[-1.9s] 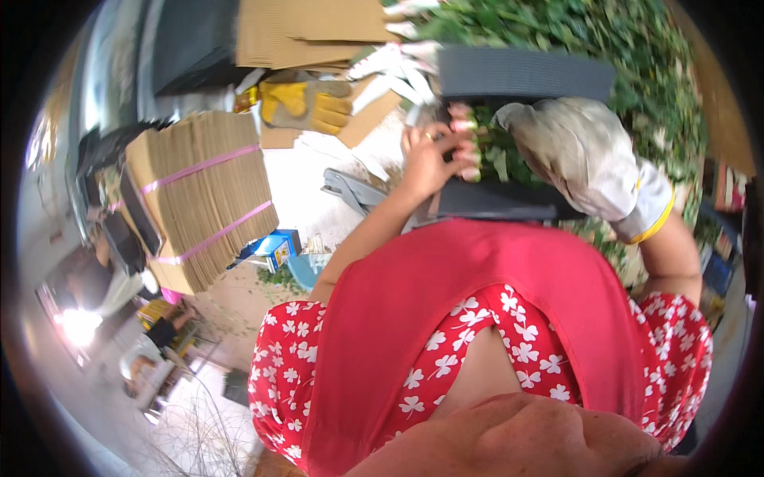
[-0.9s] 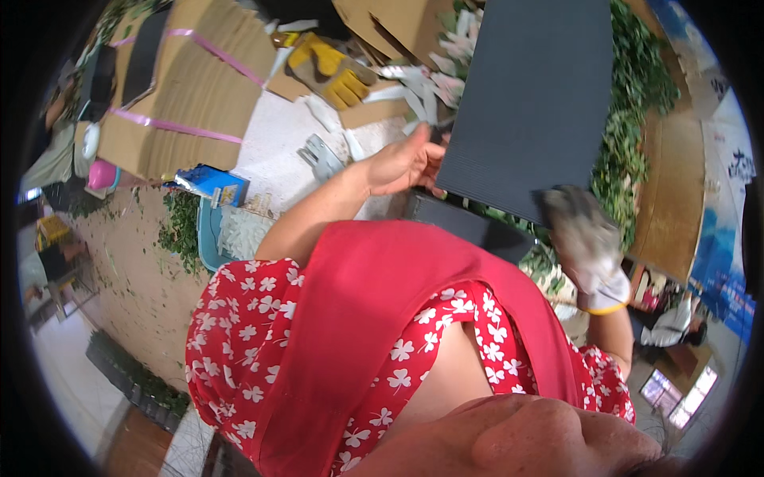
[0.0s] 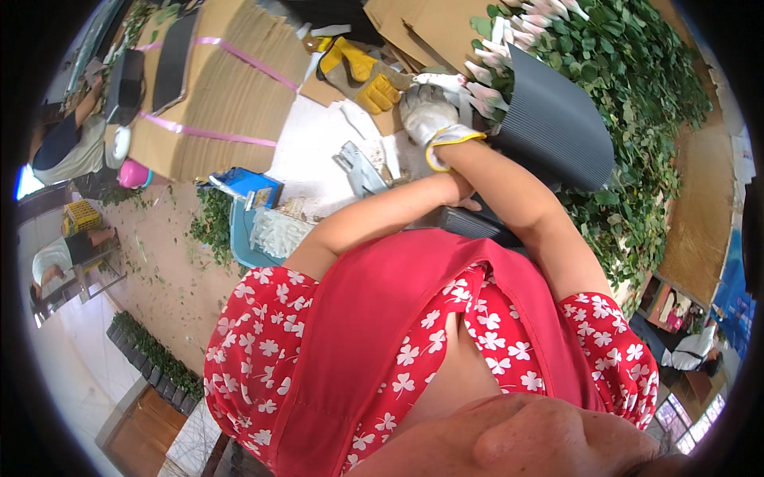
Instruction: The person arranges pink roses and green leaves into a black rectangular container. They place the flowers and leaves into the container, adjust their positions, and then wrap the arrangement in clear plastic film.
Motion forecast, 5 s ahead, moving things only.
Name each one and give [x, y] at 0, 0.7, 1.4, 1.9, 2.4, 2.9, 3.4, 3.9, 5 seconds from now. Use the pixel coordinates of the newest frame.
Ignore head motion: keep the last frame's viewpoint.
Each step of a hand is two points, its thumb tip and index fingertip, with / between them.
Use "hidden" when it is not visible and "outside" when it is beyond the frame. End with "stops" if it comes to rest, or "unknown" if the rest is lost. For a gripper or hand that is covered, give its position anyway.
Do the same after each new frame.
small brown cardboard piece: [394, 122] [535, 224] [497, 186] [493, 168] [504, 180] stops
pink rose with leafy stem: hidden hidden hidden hidden hidden hidden hidden [612, 73] [577, 116]
left hand: [476, 209]/[497, 173] [484, 205]/[504, 162] [462, 202]/[485, 172] [464, 200]/[480, 180] [457, 208]/[470, 202] [445, 186]/[457, 196] [448, 197]/[461, 200] [451, 188]/[461, 191] [457, 209]/[464, 205]
right hand: [414, 113]/[412, 104] [548, 225]/[538, 210] [500, 191]/[498, 196] [508, 184]/[503, 171] [636, 122]/[632, 118] [672, 121]/[670, 113] [590, 112]/[587, 107] [598, 108]/[596, 111] [622, 92]/[618, 85]

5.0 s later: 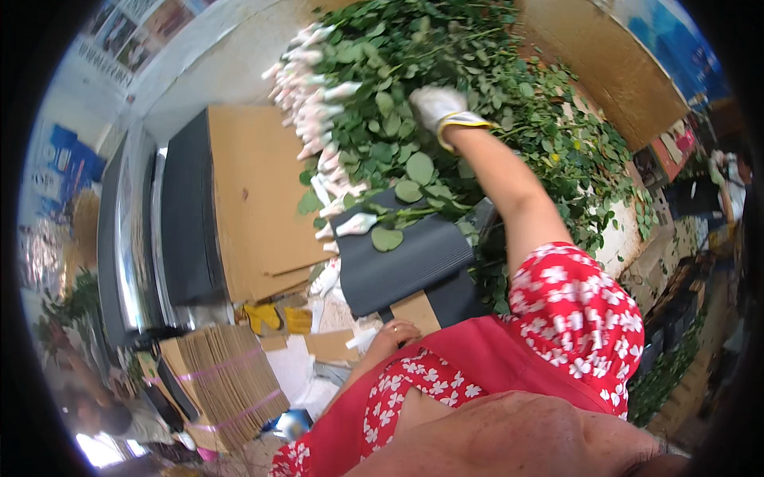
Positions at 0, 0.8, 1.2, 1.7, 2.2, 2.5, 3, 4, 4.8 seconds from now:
pink rose with leafy stem: [412, 95] [466, 255] [461, 319] [461, 319] [461, 319] [461, 319] [461, 319] hidden hidden
pink rose with leafy stem: hidden hidden [433, 89] [452, 285] [457, 311] [457, 311] [457, 311] hidden hidden
pink rose with leafy stem: hidden hidden hidden hidden [386, 96] [416, 120] [559, 213] [451, 300] [451, 300]
pink rose with leafy stem: hidden hidden hidden hidden hidden hidden hidden [377, 99] [417, 214]
left hand: [416, 342]/[418, 335] [404, 308]/[413, 307] [411, 340]/[420, 323] [411, 342]/[415, 328] [412, 349]/[420, 337] [414, 348]/[411, 322] [409, 336]/[403, 311] [407, 335]/[404, 325] [410, 343]/[408, 330]
right hand: [437, 106]/[432, 103] [551, 229]/[540, 220] [467, 94]/[450, 77] [489, 265]/[491, 255] [422, 109]/[416, 102] [445, 122]/[426, 107] [576, 229]/[566, 217] [445, 118]/[443, 116] [373, 84]/[367, 75]

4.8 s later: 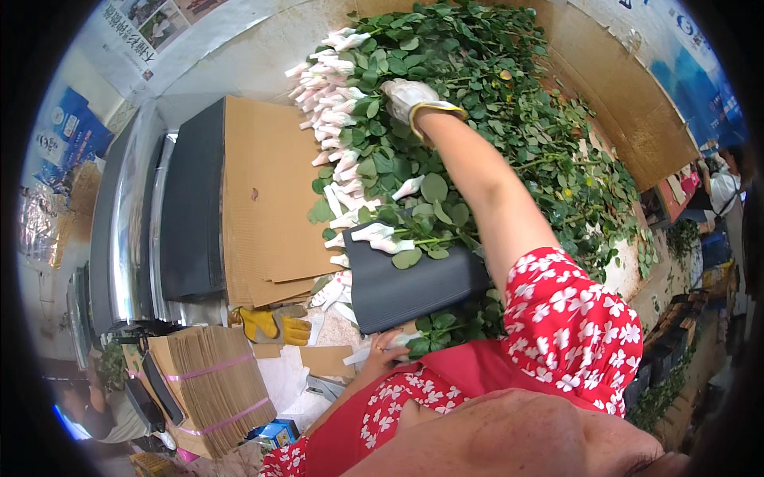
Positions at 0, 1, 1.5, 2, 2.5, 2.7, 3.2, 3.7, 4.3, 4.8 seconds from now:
pink rose with leafy stem: [394, 95] [453, 91] [440, 307] [456, 311] [456, 311] hidden hidden hidden hidden hidden
pink rose with leafy stem: hidden hidden [424, 183] [424, 183] [486, 177] [458, 336] [453, 343] [442, 347] stops
white mesh bud sleeve: hidden hidden hidden hidden hidden hidden [397, 316] [402, 317] [286, 354] [286, 354]
white mesh bud sleeve: hidden hidden hidden hidden hidden hidden hidden [406, 334] [332, 383] hidden
white mesh bud sleeve: hidden hidden hidden hidden hidden hidden [400, 372] [400, 372] [397, 364] [346, 378]
white mesh bud sleeve: hidden hidden [383, 211] [383, 211] [400, 210] [404, 364] [427, 361] [418, 354] stops
left hand: [406, 365]/[406, 352] [402, 340]/[396, 315] [411, 351]/[408, 322] [411, 357]/[410, 329] [404, 350]/[404, 322] [405, 342]/[404, 317] [412, 344]/[411, 317] [395, 318]/[392, 318] [377, 368]/[372, 363] [365, 373]/[350, 369]
right hand: [397, 100]/[391, 90] [501, 55]/[483, 60] [454, 311]/[443, 302] [467, 271]/[453, 255] [535, 179]/[528, 162] [489, 324]/[476, 304] [446, 355]/[431, 341] [445, 338]/[421, 327] [440, 338]/[413, 327] [441, 337]/[413, 324]

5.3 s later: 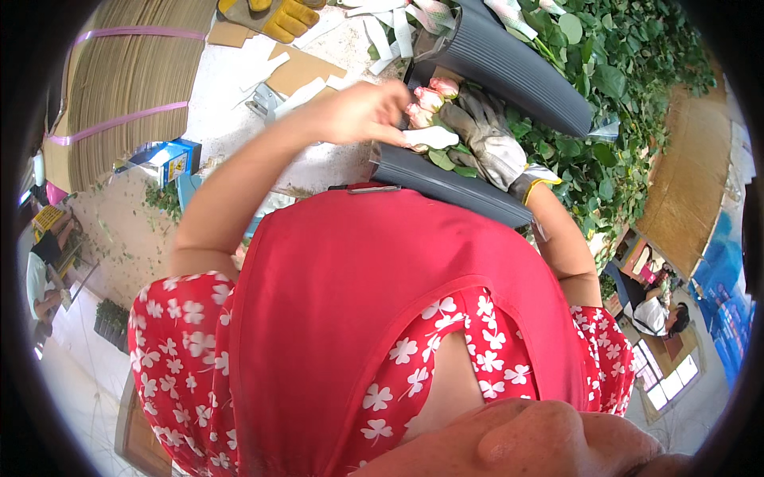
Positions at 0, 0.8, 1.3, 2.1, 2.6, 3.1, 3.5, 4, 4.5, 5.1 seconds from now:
pink rose with leafy stem: hidden [487, 111] [487, 111] [487, 111] [478, 112] [476, 113] [566, 34] [505, 118] [485, 107] [487, 132]
white mesh bud sleeve: [430, 138] [344, 86] [344, 86] [344, 86] hidden hidden hidden hidden hidden hidden
left hand: [397, 130]/[390, 123] [410, 142]/[434, 117] [414, 151]/[428, 126] [406, 150]/[427, 125] [408, 150]/[429, 130] [422, 130]/[437, 108] [425, 121]/[439, 108] [430, 117]/[445, 98] [409, 99]/[425, 75] [405, 88]/[420, 70]
right hand: [462, 146]/[452, 109] [552, 160]/[563, 127] [530, 181]/[534, 171] [536, 180]/[536, 158] [474, 135]/[470, 120] [456, 123]/[458, 114] [593, 71]/[595, 68] [553, 173]/[565, 153] [474, 124]/[472, 110] [493, 149]/[492, 133]

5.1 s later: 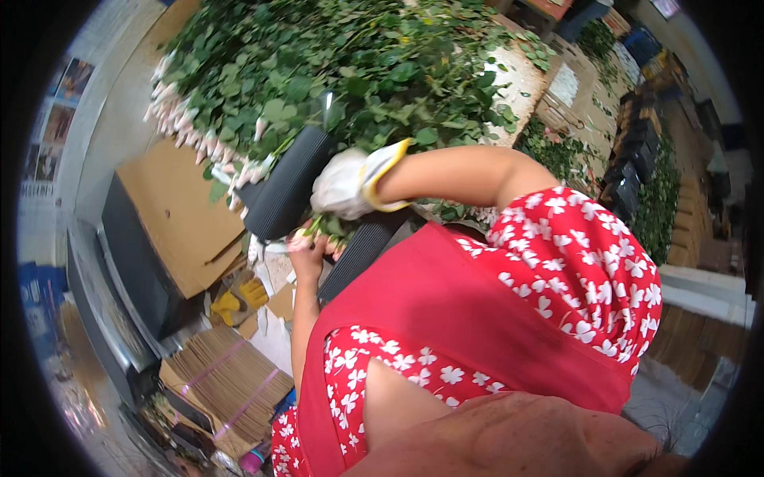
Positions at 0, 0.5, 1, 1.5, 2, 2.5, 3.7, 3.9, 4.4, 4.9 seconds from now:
pink rose with leafy stem: [328, 215] [460, 54] [354, 163] [345, 142] [314, 159] [306, 217] [355, 195] [355, 195] hidden hidden
pink rose with leafy stem: hidden hidden hidden [318, 187] [285, 200] hidden [304, 116] [318, 105] [355, 186] [318, 185]
left hand: [322, 237]/[312, 224] [332, 231]/[317, 213] [329, 234]/[323, 222] [333, 229]/[330, 219] [319, 234]/[315, 223] [322, 254]/[308, 239] [336, 230]/[327, 215] [336, 228]/[322, 210] [340, 222]/[324, 207] [342, 223]/[325, 212]
right hand: [347, 207]/[338, 203] [474, 32]/outside [367, 156]/[358, 152] [370, 131]/[367, 125] [327, 165]/[325, 157] [331, 220]/[320, 214] [369, 134]/[366, 127] [351, 76]/[335, 67] [378, 139]/[371, 133] [313, 207]/[314, 198]

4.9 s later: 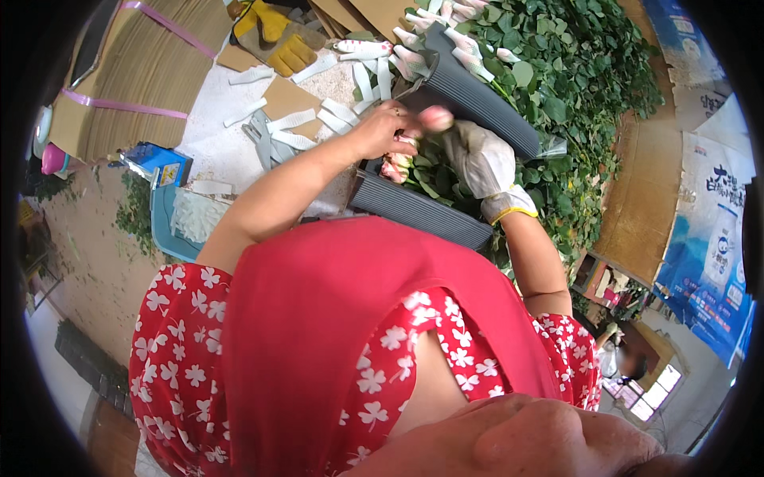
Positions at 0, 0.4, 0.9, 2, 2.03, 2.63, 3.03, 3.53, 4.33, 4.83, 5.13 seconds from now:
black corrugated sheet: [475, 101] [475, 101] [475, 101] [444, 218] [446, 221] [416, 173] [421, 170] [433, 158] [451, 172] stops
small brown cardboard piece: [292, 107] [292, 107] [292, 107] [292, 107] [292, 107] [292, 107] [289, 103] [400, 47] [420, 156] [408, 148] [399, 162]
left hand: [408, 153]/[418, 131] [415, 158]/[423, 136] [410, 150]/[423, 127] [386, 164]/[399, 146] [381, 163]/[394, 146] [369, 176]/[382, 167] [381, 186]/[389, 177] [373, 179]/[383, 170] [372, 166]/[403, 154] [380, 181]/[413, 153] [377, 179]/[388, 176]
right hand: [448, 134]/[454, 132] [441, 139]/[448, 136] [463, 147]/[468, 133] [431, 170]/[425, 126] [425, 173]/[416, 132] [442, 215]/[439, 183] [313, 99]/[316, 74] [403, 70]/[395, 53] [427, 167]/[431, 184] [466, 156]/[468, 149] [564, 109]/[566, 99]

